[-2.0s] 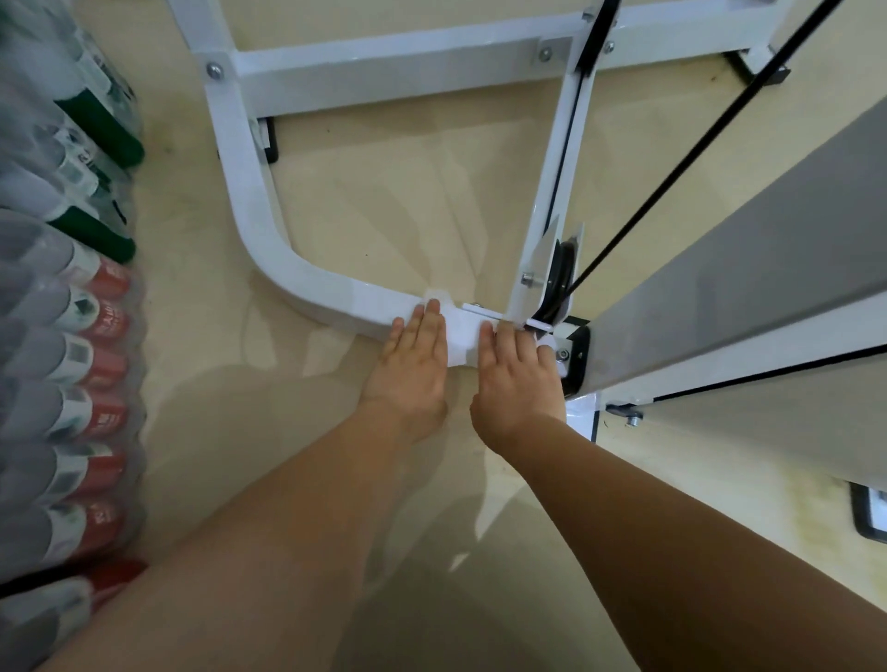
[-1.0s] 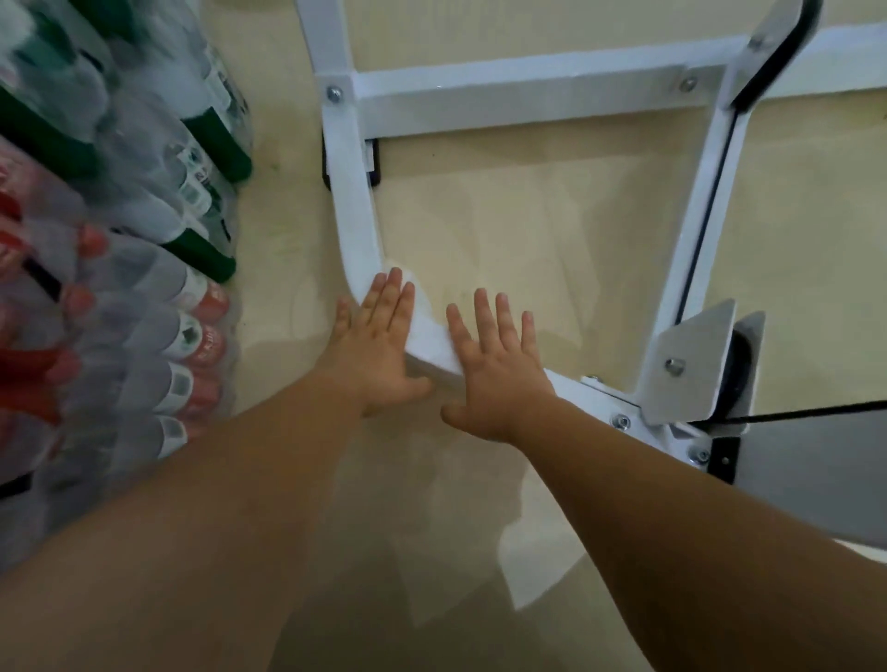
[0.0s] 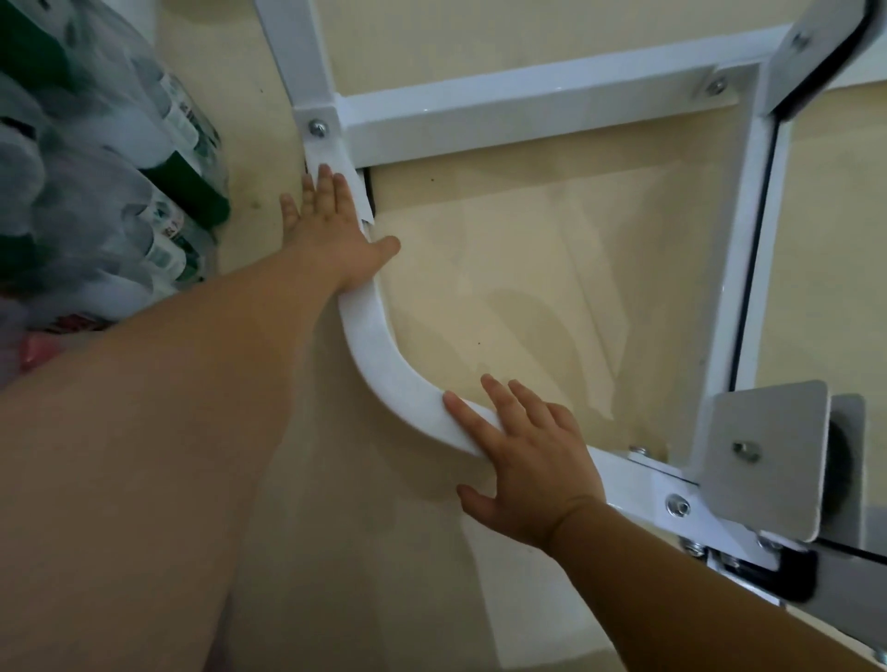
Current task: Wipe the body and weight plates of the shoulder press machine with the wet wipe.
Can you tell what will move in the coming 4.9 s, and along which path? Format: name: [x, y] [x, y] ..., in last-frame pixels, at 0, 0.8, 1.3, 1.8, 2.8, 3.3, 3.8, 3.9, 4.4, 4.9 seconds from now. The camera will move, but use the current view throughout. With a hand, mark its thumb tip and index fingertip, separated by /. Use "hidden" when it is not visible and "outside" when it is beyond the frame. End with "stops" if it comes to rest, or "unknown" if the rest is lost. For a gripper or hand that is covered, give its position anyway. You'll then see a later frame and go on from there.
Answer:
white wet wipe: [341, 202] [341, 189] [356, 264] [418, 396] [654, 511] [721, 541] [724, 541] [722, 539] [559, 503] [390, 372]
left hand: [394, 240]/[334, 175] [397, 230]/[333, 172] [398, 304]/[351, 242] [452, 461]/[414, 385] [648, 623]/[663, 503] [692, 621]/[761, 535] [682, 630]/[756, 551] [684, 618]/[758, 548] [536, 559]/[577, 469] [404, 434]/[407, 353]
right hand: [457, 490]/[454, 390] [463, 490]/[457, 396] [456, 497]/[456, 395] [538, 560]/[558, 457] outside/[741, 563] outside/[758, 580] outside/[753, 580] outside/[749, 578] [627, 626]/[642, 529] [558, 555]/[550, 449]

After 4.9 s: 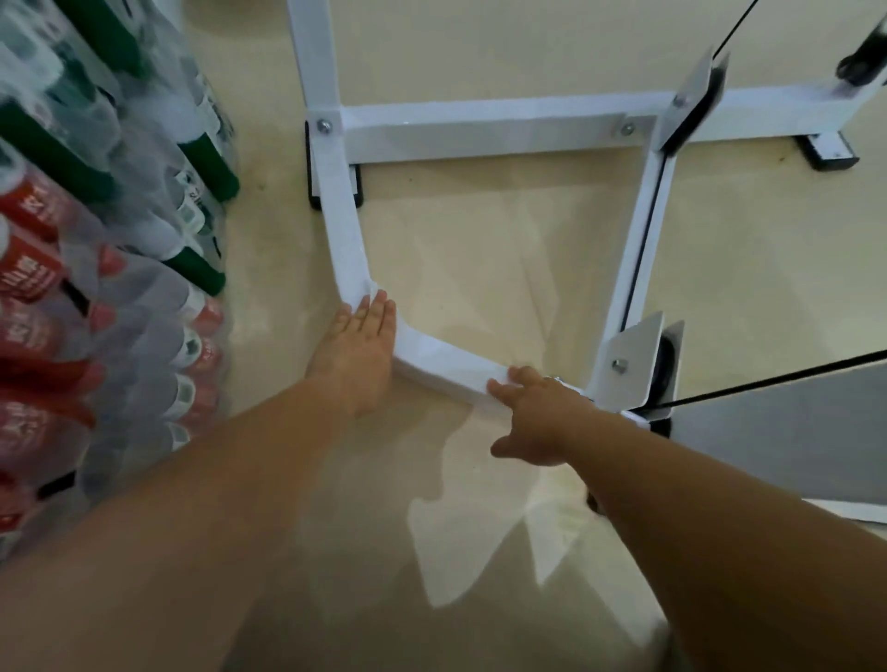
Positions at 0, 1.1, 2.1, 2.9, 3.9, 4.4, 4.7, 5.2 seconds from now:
white wet wipe: [371, 308] [440, 93] outside hidden outside outside [288, 7] [304, 55]
left hand: [380, 357]/[385, 295] [388, 68]/[390, 68] outside outside outside [349, 166]/[309, 127] [366, 215]/[319, 153] [370, 219]/[322, 154]
right hand: [490, 440]/[490, 373] [478, 48]/[486, 84] unknown

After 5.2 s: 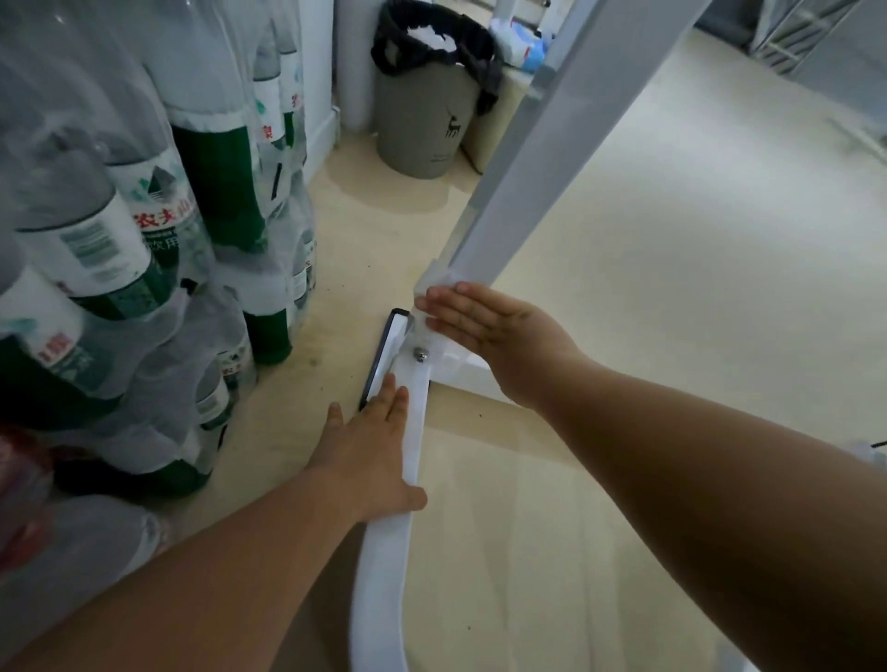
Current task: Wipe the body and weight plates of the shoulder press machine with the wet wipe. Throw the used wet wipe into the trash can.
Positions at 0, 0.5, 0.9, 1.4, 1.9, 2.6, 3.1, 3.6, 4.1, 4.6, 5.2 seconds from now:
white wet wipe: [438, 295] [580, 110] [485, 195] [512, 208] [510, 235] outside hidden hidden hidden hidden hidden
left hand: [428, 488]/[402, 380] [430, 485]/[399, 379] [447, 389]/[405, 321] [473, 241]/[483, 267] [465, 264]/[477, 272] outside unknown
right hand: [479, 347]/[423, 317] [630, 189]/[562, 78] [516, 264]/[449, 204] [555, 251]/[495, 187] [555, 302]/[553, 217] outside/[596, 588] unknown

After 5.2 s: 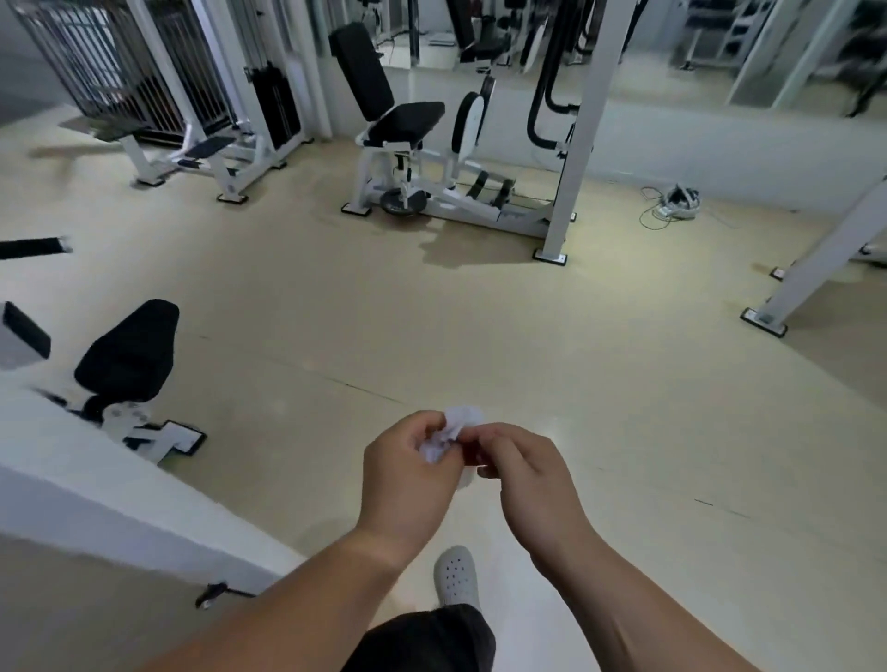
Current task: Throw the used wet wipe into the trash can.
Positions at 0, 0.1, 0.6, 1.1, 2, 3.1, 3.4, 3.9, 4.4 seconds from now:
white wet wipe: [455, 436] [471, 374] [458, 228] [346, 143] [140, 69] outside outside outside outside
left hand: [461, 443]/[468, 441] [468, 381]/[466, 380] [427, 219]/[438, 214] [338, 148]/[336, 137] [134, 70]/[134, 68] outside outside outside outside
right hand: [486, 443]/[448, 442] [501, 380]/[477, 376] [482, 226]/[465, 216] [354, 146]/[355, 136] [151, 72]/[135, 56] outside outside outside outside

